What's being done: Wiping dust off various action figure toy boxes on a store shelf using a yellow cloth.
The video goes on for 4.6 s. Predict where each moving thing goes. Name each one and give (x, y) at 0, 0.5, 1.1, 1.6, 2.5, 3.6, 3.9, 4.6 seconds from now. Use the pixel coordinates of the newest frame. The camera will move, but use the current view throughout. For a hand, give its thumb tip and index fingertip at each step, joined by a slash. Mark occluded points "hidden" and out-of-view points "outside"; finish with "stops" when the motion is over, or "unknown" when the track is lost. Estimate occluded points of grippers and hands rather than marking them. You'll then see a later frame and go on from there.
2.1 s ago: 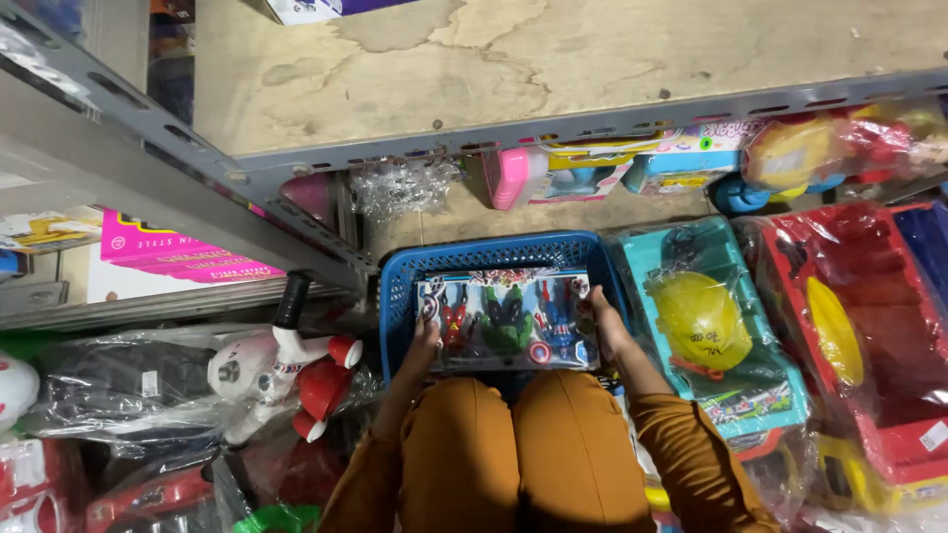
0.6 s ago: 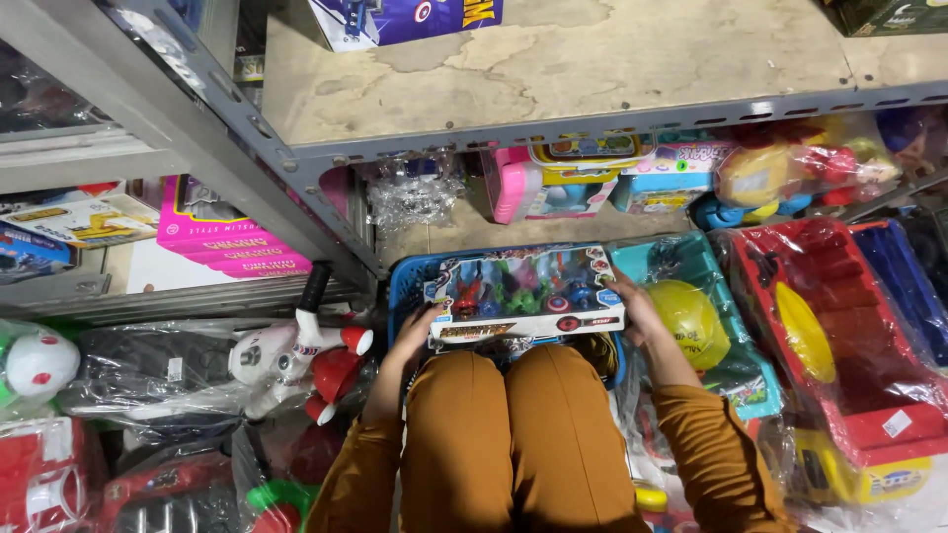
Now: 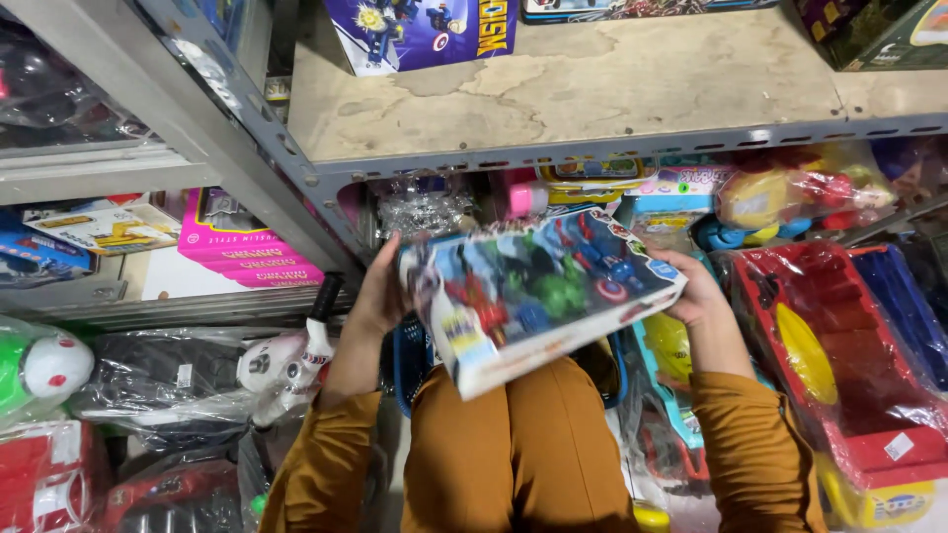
superhero action figure box: (536, 296) (513, 357) (481, 335) (467, 344) (458, 409) (508, 441) stops
yellow cloth: (598, 367) (598, 367) (582, 317) (637, 334) (592, 379) (564, 455) (608, 446) (583, 451)
left hand: (395, 236)/(426, 239) (434, 349)/(437, 314) (430, 415)/(393, 347) (443, 428)/(415, 373) (357, 355)/(351, 315) (399, 466)/(371, 385) (395, 467)/(367, 384) (394, 465)/(367, 377)
right hand: (657, 252)/(635, 244) (615, 289)/(606, 283) (595, 331)/(596, 319) (666, 348)/(658, 354) (588, 396)/(616, 378) (538, 462)/(523, 398) (578, 427)/(571, 354) (544, 432)/(540, 363)

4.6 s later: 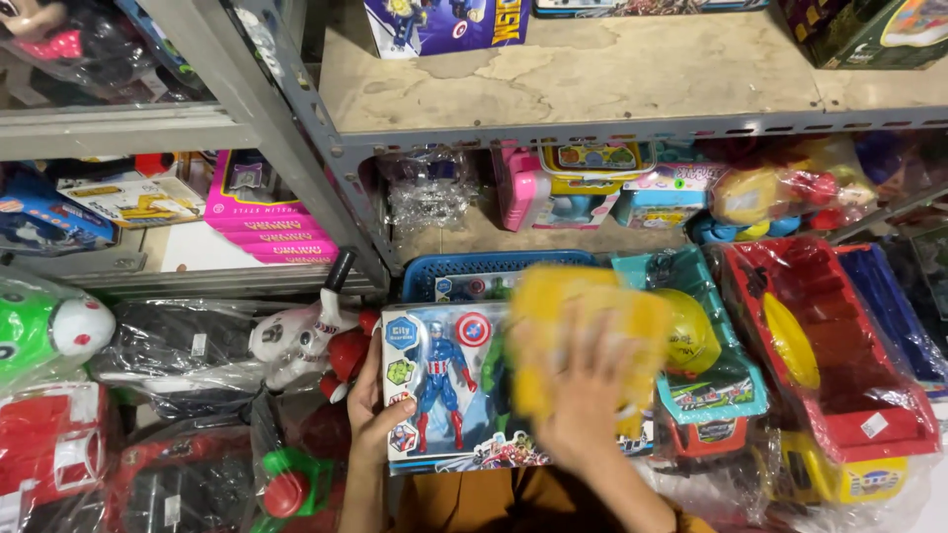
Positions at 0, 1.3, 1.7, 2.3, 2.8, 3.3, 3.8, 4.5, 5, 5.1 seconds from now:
superhero action figure box: (512, 388) (525, 371) (523, 363) stops
yellow cloth: (587, 348) (515, 412) (476, 427) (616, 360) (576, 385) (648, 350) (511, 351) (500, 411) (486, 437) (515, 406)
left hand: (409, 403)/(384, 329) (407, 389)/(389, 323) (409, 381)/(387, 324) (416, 386)/(385, 323) (414, 389)/(385, 324) (415, 394)/(384, 326) (412, 391)/(383, 325) (395, 378)/(380, 325) (403, 377)/(381, 327) (405, 377)/(381, 326)
right hand: (546, 377)/(545, 311) (492, 472)/(468, 397) (450, 512)/(411, 446) (571, 403)/(573, 330) (577, 451)/(518, 397) (602, 384)/(609, 330) (509, 429)/(446, 377) (495, 478)/(450, 401) (470, 503)/(429, 466) (482, 479)/(453, 417)

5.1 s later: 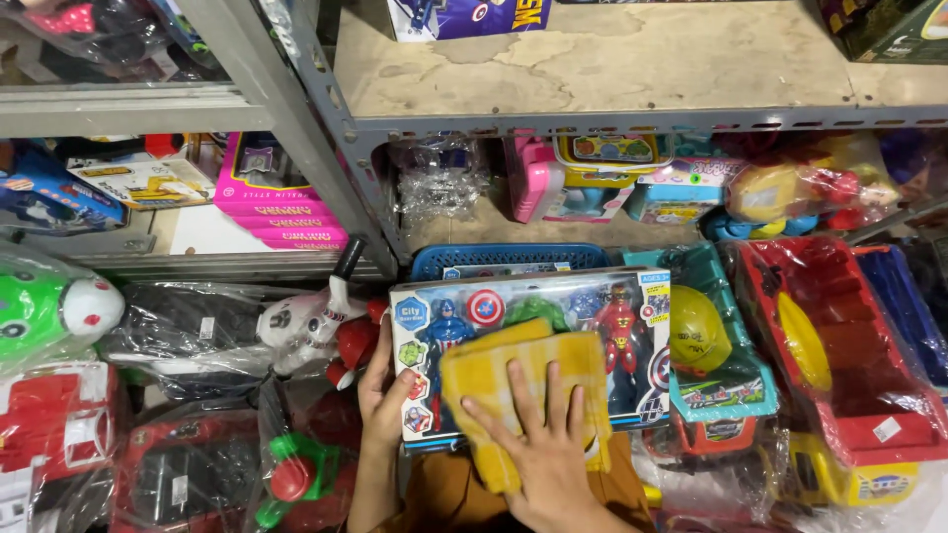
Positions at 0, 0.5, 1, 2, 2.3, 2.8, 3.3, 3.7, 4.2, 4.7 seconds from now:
superhero action figure box: (529, 357) (527, 359) (523, 356) (513, 313) (516, 317) (511, 312) (518, 308) (517, 313) stops
yellow cloth: (526, 403) (544, 402) (686, 301) (674, 330) (681, 294) (667, 326) (675, 322) (675, 327) (680, 281) (682, 302)
left hand: (413, 370)/(390, 317) (420, 384)/(389, 321) (423, 386)/(388, 315) (422, 338)/(373, 275) (424, 334)/(380, 274) stops
right hand: (491, 476)/(463, 413) (542, 471)/(486, 411) (671, 324)/(676, 297) (649, 355)/(656, 329) (663, 328)/(669, 302) (646, 351)/(654, 330) (651, 355)/(662, 326) (652, 360)/(660, 333) (655, 333)/(663, 314) (652, 333)/(654, 314)

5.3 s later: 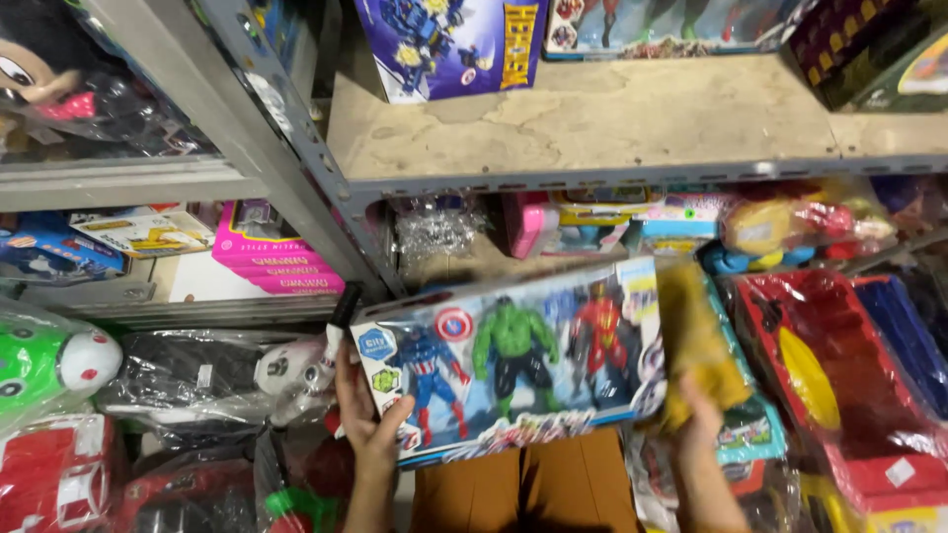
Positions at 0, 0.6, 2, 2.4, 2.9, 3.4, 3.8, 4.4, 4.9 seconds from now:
superhero action figure box: (511, 360) (575, 313) (554, 335) (549, 335) (545, 332) (529, 330) (528, 328) (535, 331) (499, 299)
yellow cloth: (696, 345) (756, 209) (701, 225) (677, 290) (620, 406) (620, 371) (620, 343) (665, 234) (655, 339)
left hand: (411, 400)/(345, 344) (463, 408)/(436, 352) (497, 434)/(456, 367) (496, 436)/(455, 366) (492, 428)/(439, 370) (489, 431)/(440, 373) (490, 429)/(440, 367) (490, 429)/(441, 371) (447, 408)/(358, 349)
right hand: (688, 380)/(675, 362) (717, 268)/(729, 236) (626, 325)/(698, 253) (608, 358)/(671, 286) (574, 443)/(613, 390) (618, 382)/(613, 345) (576, 408)/(617, 338) (611, 330)/(660, 254) (650, 390)/(650, 347)

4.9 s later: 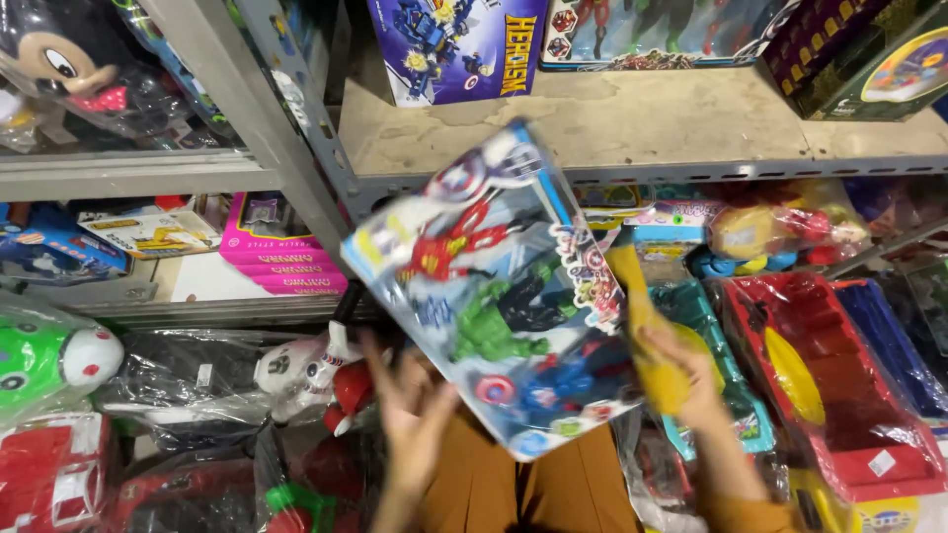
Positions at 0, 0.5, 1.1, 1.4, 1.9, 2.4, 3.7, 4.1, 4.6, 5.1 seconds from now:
superhero action figure box: (501, 289) (520, 383) (507, 354) (511, 365) (500, 355) (500, 356) (498, 358) (510, 368) (506, 373) (506, 379)
yellow cloth: (647, 329) (636, 283) (652, 330) (666, 288) (648, 312) (651, 340) (654, 309) (690, 299) (688, 314) (691, 390)
left hand: (453, 386)/(367, 333) (426, 376)/(376, 322) (408, 358)/(355, 311) (415, 361)/(366, 310) (405, 356)/(351, 308) (405, 354)/(353, 305) (405, 358)/(355, 308) (401, 363)/(345, 306) (395, 368)/(335, 312) (389, 370)/(326, 313)
right hand: (643, 378)/(642, 337) (645, 353)/(630, 305) (634, 380)/(648, 333) (663, 351)/(689, 301) (631, 367)/(647, 318) (633, 397)/(659, 335) (642, 375)/(660, 307) (682, 374)/(712, 310) (666, 395)/(698, 325) (667, 436)/(691, 379)

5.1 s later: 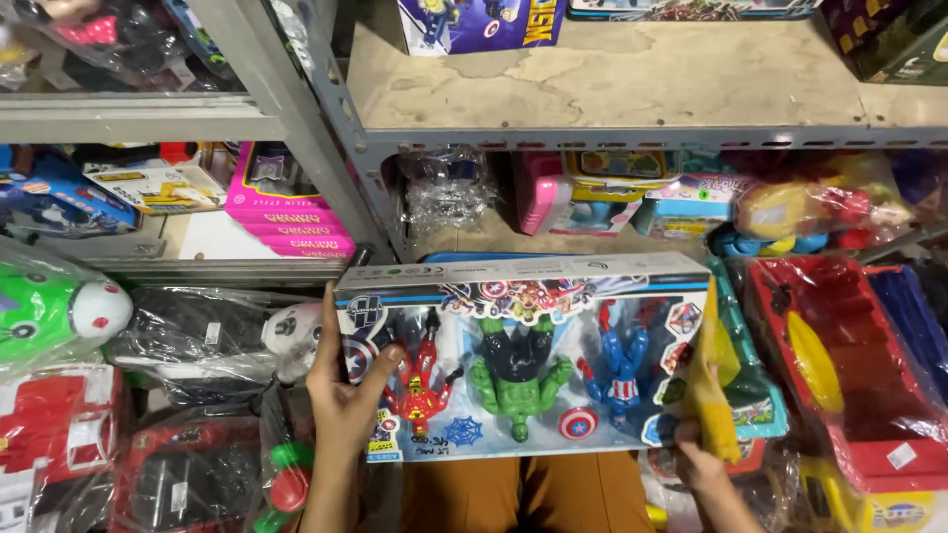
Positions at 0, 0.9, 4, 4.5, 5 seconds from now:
superhero action figure box: (521, 358) (565, 366) hidden hidden (557, 413)
yellow cloth: (711, 373) (723, 270) (614, 452) (742, 428) (531, 479)
left hand: (397, 344)/(331, 281) (429, 391)/(382, 324) unknown
right hand: (682, 418)/(712, 361) (713, 304)/(688, 298) outside/(525, 446) (625, 473)/(653, 391) (431, 527)/(406, 502)

